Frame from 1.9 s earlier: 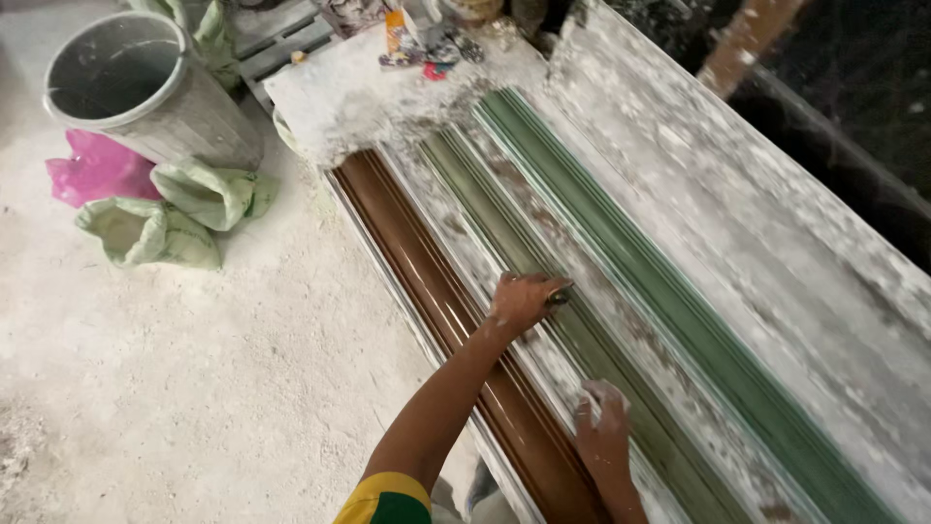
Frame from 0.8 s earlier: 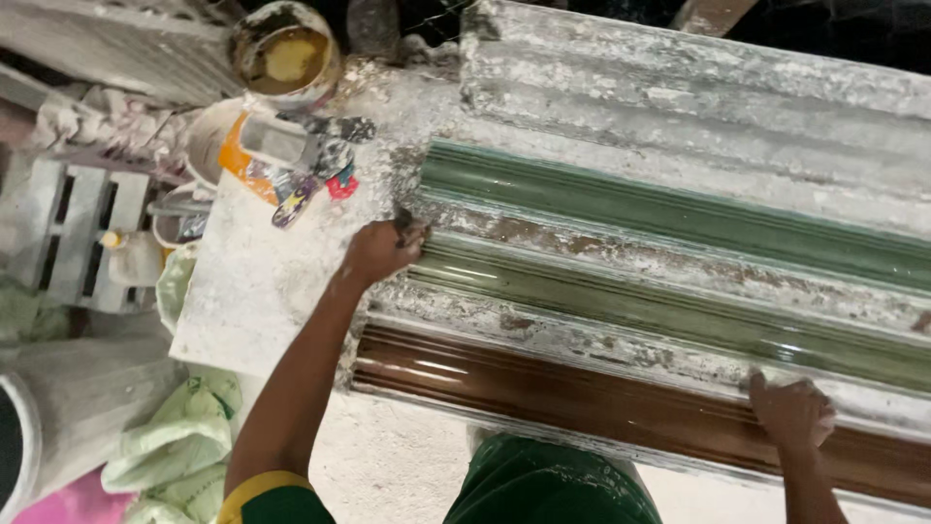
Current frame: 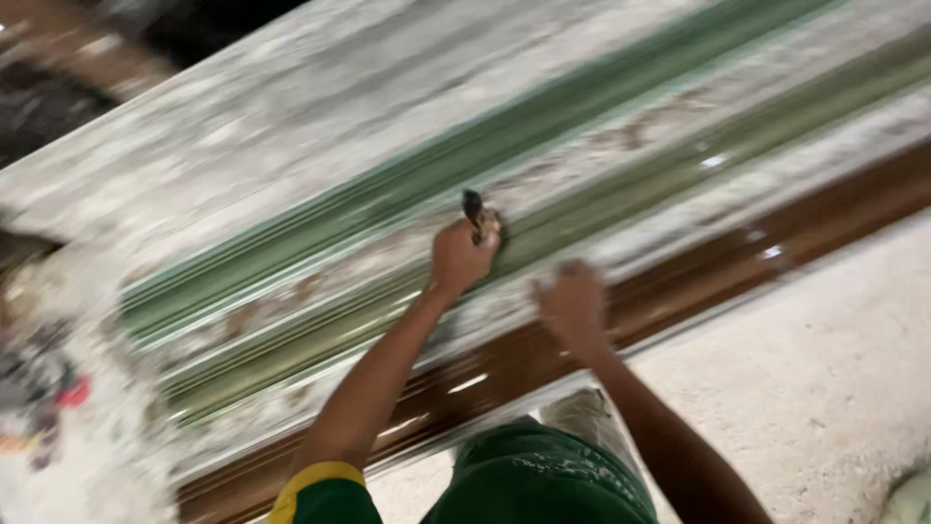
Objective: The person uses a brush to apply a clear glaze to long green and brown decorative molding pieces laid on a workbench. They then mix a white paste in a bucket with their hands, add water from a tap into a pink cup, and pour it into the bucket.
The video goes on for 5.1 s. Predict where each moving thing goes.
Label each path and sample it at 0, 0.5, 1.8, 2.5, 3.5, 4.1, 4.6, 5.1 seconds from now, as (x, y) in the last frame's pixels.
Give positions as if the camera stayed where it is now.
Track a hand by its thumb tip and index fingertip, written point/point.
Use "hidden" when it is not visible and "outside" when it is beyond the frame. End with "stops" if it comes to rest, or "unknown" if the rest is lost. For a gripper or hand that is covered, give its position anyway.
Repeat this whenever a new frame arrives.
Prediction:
paintbrush with black-tipped handle: (479, 220) (721, 101) outside outside outside (575, 99) (365, 222) (229, 294)
left hand: (498, 228)/(477, 239) (743, 104)/(715, 117) outside outside outside (586, 97)/(566, 86) (369, 220)/(349, 197) (238, 292)/(221, 273)
right hand: (531, 282)/(559, 272) (798, 189)/(800, 173) outside outside outside (716, 126)/(709, 113) (501, 210)/(513, 195) (498, 210)/(531, 189)

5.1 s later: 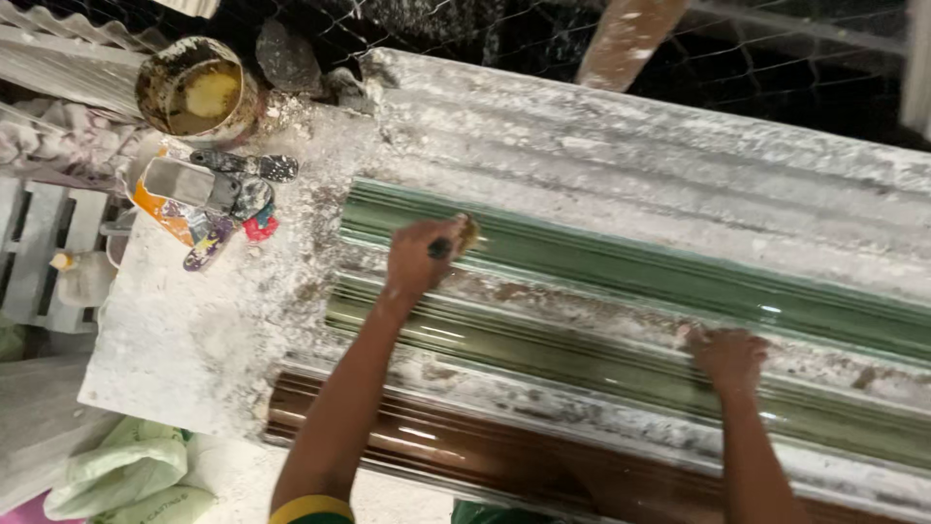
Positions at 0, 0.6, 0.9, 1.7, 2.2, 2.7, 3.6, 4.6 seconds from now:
paintbrush with black-tipped handle: (452, 240) (325, 194) (422, 191) (875, 268) outside outside outside outside
left hand: (459, 243)/(463, 221) (348, 205)/(344, 181) (432, 213)/(427, 197) (855, 277)/(836, 259) outside outside outside outside
right hand: (683, 328)/(715, 329) (683, 326)/(739, 346) (682, 335)/(732, 369) (826, 405)/(825, 381) outside outside outside outside

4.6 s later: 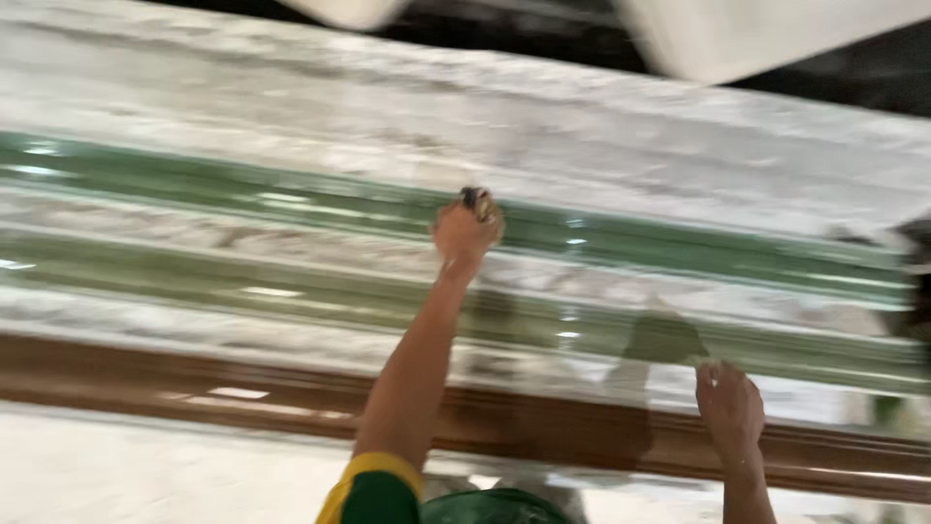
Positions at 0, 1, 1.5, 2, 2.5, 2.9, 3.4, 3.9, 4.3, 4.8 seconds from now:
paintbrush with black-tipped handle: (477, 205) outside outside outside outside outside outside outside stops
left hand: (490, 214)/(474, 204) outside outside outside outside outside outside outside outside outside
right hand: (703, 364)/(706, 373) (116, 239)/(136, 225) outside outside outside outside outside outside outside outside

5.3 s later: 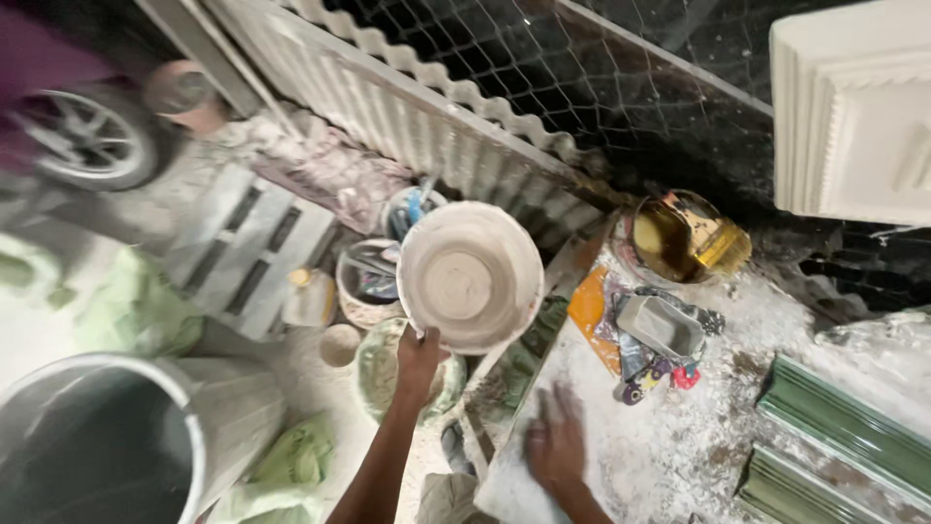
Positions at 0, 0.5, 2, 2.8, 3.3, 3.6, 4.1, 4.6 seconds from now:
plaster-coated terracotta-colored bucket: (468, 278) (530, 361) (561, 429) (564, 423) (565, 413) (566, 424) stops
left hand: (436, 325)/(432, 313) (441, 441)/(446, 417) (503, 373)/(506, 354) (564, 352)/(539, 321) (530, 372)/(549, 336) (534, 343)/(517, 292) (521, 383)/(523, 357) (534, 355)/(496, 301)
right hand: (534, 419)/(542, 389) (581, 368)/(568, 345) (650, 411)/(637, 382) (633, 387)/(638, 352) (644, 375)/(645, 344) (645, 418)/(654, 391) (624, 430)/(652, 400) (632, 452)/(651, 424)

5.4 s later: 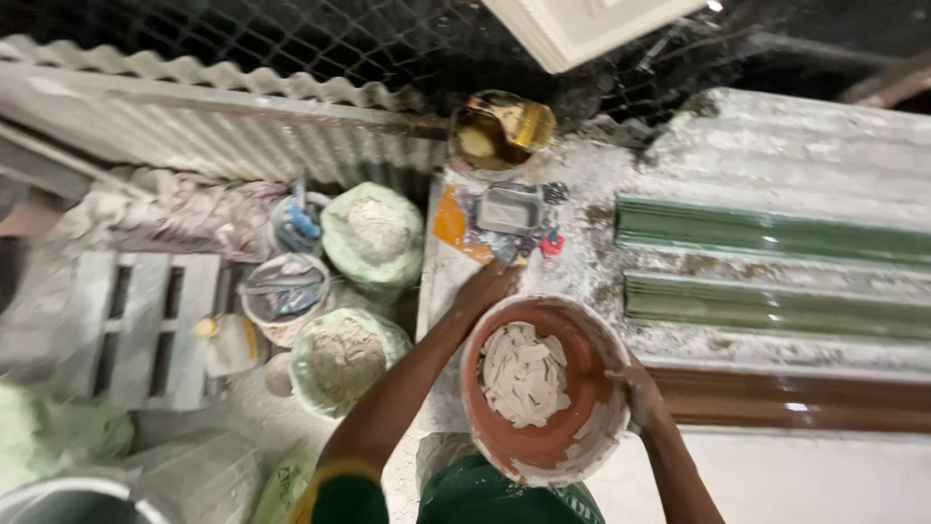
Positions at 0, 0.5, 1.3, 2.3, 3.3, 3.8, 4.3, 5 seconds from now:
plaster-coated terracotta-colored bucket: (545, 389) (546, 390) (537, 347) (533, 329) (479, 329) (474, 327) (477, 337) (475, 350)
purple patterned scraper: (508, 255) (527, 252) (422, 341) hidden (450, 299) (537, 342) (455, 302) hidden
left hand: (515, 281)/(523, 263) (510, 272)/(519, 252) (443, 354)/(432, 338) (415, 431)/(409, 409) (486, 335)/(471, 318) (507, 370)/(506, 367) (481, 347)/(483, 336) (500, 387)/(502, 370)
right hand: (613, 371)/(600, 337) (616, 369)/(601, 338) (590, 302)/(571, 275) (591, 304)/(569, 275) (541, 278)/(535, 265) (535, 263)/(523, 258) (539, 272)/(519, 268) (538, 279)/(516, 273)

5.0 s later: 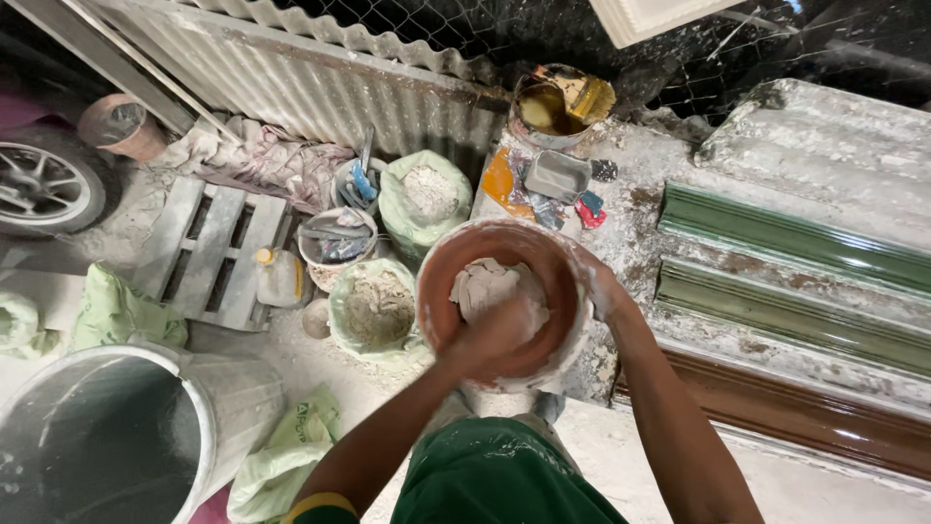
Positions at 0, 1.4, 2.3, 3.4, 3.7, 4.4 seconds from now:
plaster-coated terracotta-colored bucket: (503, 304) (491, 279) (472, 288) (462, 289) (464, 287) (475, 292)
left hand: (522, 338)/(526, 325) (520, 388)/(525, 371) (534, 294)/(533, 291) (485, 305)/(481, 300) (468, 286)/(467, 280) (488, 294)/(484, 297)
right hand: (575, 244)/(555, 240) (569, 261)/(557, 247) (510, 259)/(503, 233) (491, 249)/(479, 226) (492, 244)/(478, 221) (514, 247)/(500, 227)

